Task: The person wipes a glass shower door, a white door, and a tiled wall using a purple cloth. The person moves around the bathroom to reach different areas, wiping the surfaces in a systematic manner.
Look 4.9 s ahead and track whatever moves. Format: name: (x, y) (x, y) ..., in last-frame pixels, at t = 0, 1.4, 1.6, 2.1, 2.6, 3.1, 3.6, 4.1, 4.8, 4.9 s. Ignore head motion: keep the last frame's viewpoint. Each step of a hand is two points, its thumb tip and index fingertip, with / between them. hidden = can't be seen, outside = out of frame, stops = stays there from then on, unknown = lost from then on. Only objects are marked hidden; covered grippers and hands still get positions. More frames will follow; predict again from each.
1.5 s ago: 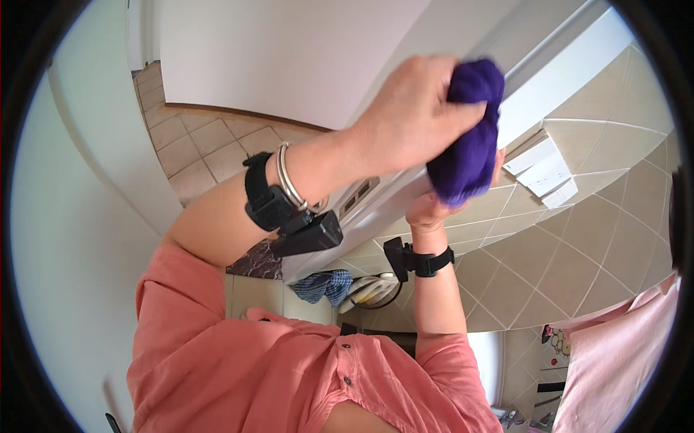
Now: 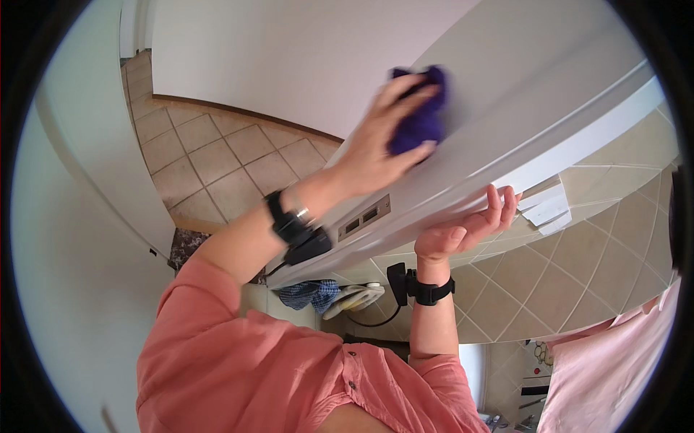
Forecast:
purple cloth: (419, 111) (305, 228) (341, 157) (302, 248) (312, 209) (438, 120) (484, 112) (428, 167) (527, 215) (495, 173)
left hand: (427, 148)/(425, 97) (314, 214)/(309, 212) (344, 166)/(338, 148) (310, 238)/(301, 233) (321, 220)/(316, 202) (436, 175)/(457, 119) (479, 159)/(506, 105) (418, 208)/(450, 158) (450, 229)/(476, 170) (432, 203)/(455, 155)
right hand: (464, 233)/(493, 185) (472, 226)/(501, 192) (475, 227)/(503, 193) (490, 217)/(509, 190) (489, 208)/(508, 186) (464, 224)/(490, 195) (442, 223)/(475, 188) (451, 227)/(480, 185) (481, 210)/(552, 199) (460, 183)/(528, 160)

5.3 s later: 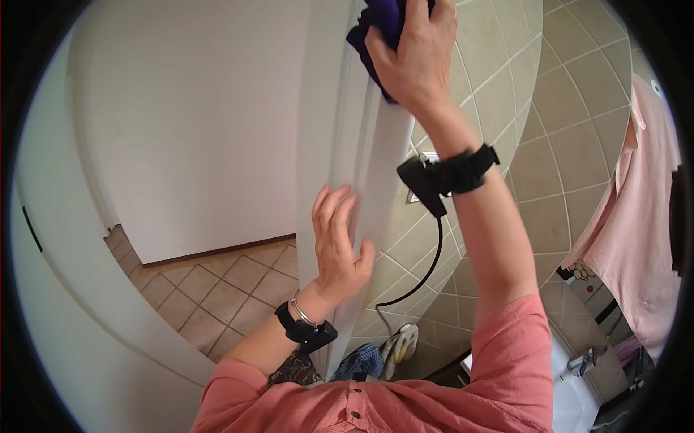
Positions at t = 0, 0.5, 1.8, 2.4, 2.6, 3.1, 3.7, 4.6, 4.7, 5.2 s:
purple cloth: (382, 32) (383, 87) (397, 53) (363, 305) (389, 284) (348, 317) (412, 230) (443, 219) (393, 245) (434, 243)
left hand: (362, 235)/(352, 192) (382, 226)/(355, 179) (396, 229)/(348, 177) (377, 234)/(352, 182) (374, 223)/(352, 174) (375, 228)/(342, 175) (366, 226)/(337, 175) (364, 225)/(331, 179) (362, 222)/(330, 177) (376, 220)/(332, 171)
right hand: (374, 32)/outside (374, 106)/(374, 55) (382, 81)/(408, 25) (367, 320)/(367, 297) (381, 293)/(395, 268) (343, 325)/(354, 308) (403, 241)/(418, 225) (424, 226)/(446, 215) (384, 254)/(399, 237) (420, 249)/(442, 240)

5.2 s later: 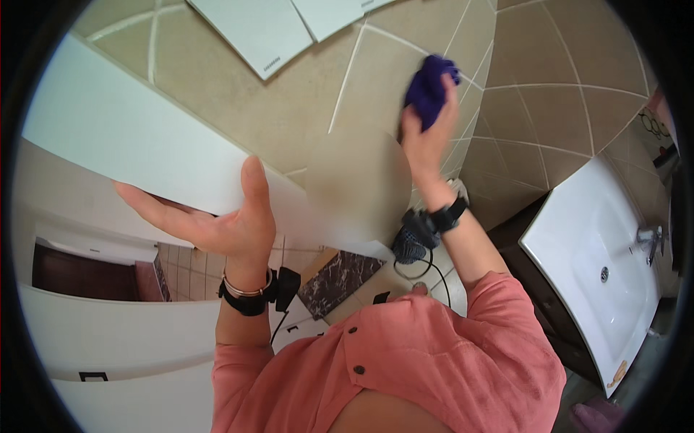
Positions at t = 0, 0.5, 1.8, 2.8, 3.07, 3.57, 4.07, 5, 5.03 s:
purple cloth: (428, 91) (358, 244) (353, 268) (241, 241) (219, 197) (263, 207) (182, 167) (310, 206) (318, 212)
left hand: (253, 150)/(116, 176) (235, 146)/(114, 169) (252, 136)/(123, 147) (254, 244)/(209, 229) (265, 214)/(187, 189) (288, 234)/(239, 203) (199, 171)/(150, 150) (299, 194)/(285, 183) (308, 202)/(299, 196)
right hand: (409, 107)/(441, 81) (358, 242)/(355, 228) (354, 249)/(350, 250) (260, 272)/(262, 198) (240, 252)/(203, 123) (254, 267)/(221, 120) (243, 248)/(227, 113) (238, 235)/(201, 127) (234, 234)/(197, 127)

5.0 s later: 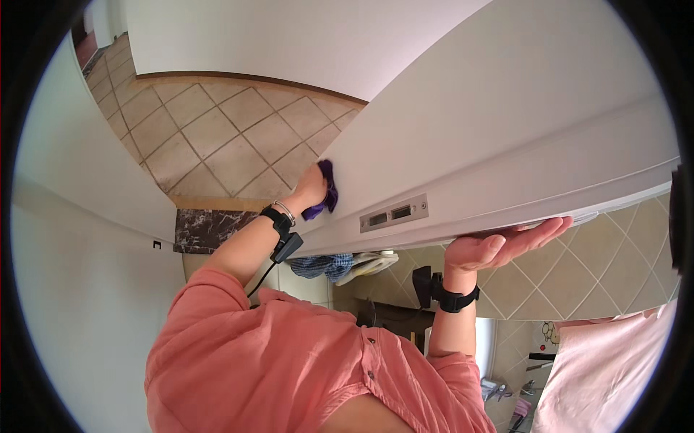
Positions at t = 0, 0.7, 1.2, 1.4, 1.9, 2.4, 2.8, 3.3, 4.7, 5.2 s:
purple cloth: (324, 189) (317, 205) (366, 130) (316, 217) (381, 181) (334, 245) (331, 252) (349, 258) (359, 255) (478, 208)
left hand: (328, 176)/(324, 162) (317, 197)/(311, 179) (359, 135)/(358, 111) (316, 207)/(305, 197) (369, 184)/(360, 163) (334, 228)/(324, 230) (328, 242)/(312, 230) (347, 250)/(334, 241) (337, 270)/(353, 225) (418, 252)/(440, 240)
right hand: (503, 245)/(563, 220) (506, 236)/(566, 218) (510, 237)/(569, 218) (510, 236)/(566, 216) (518, 236)/(563, 210) (511, 223)/(565, 199) (516, 223)/(558, 199) (515, 218)/(548, 197) (355, 275)/(374, 249) (451, 211)/(488, 200)

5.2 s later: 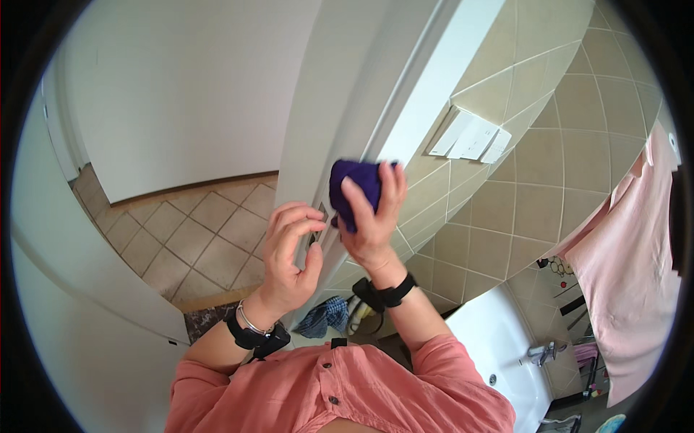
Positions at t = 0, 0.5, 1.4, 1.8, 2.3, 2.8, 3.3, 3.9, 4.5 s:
purple cloth: (354, 191) (375, 175) (426, 28) (434, 22) hidden outside hidden hidden (351, 183)
left hand: (314, 245)/(320, 227) (347, 176)/(341, 141) (355, 152)/(347, 99) (359, 151)/(353, 101) (386, 159)/(387, 105) (411, 161)/(404, 95) (410, 160)/(413, 101) (413, 159)/(407, 102) (324, 195)/(302, 143)
right hand: (343, 207)/(344, 179) (359, 190)/(360, 168) (405, 58)/outside (418, 67)/outside unknown

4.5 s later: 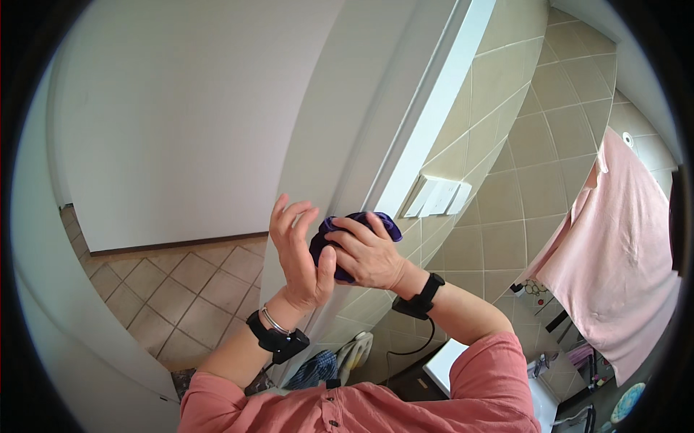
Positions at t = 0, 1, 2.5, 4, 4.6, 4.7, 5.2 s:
purple cloth: (345, 240) (344, 269) (362, 267) (428, 234) (416, 237) (419, 242) (439, 145)
left hand: (330, 248)/(312, 209) (329, 246)/(321, 218) (391, 222)/(384, 166) (379, 206)/(397, 181) (377, 207)/(394, 184) (377, 207)/(394, 183) (370, 211)/(390, 186)
right hand: (340, 261)/(335, 245) (336, 278)/(343, 262) (353, 278)/(374, 248) (424, 231)/(435, 230) (409, 240)/(423, 228) (415, 242)/(427, 232) (444, 163)/(455, 138)

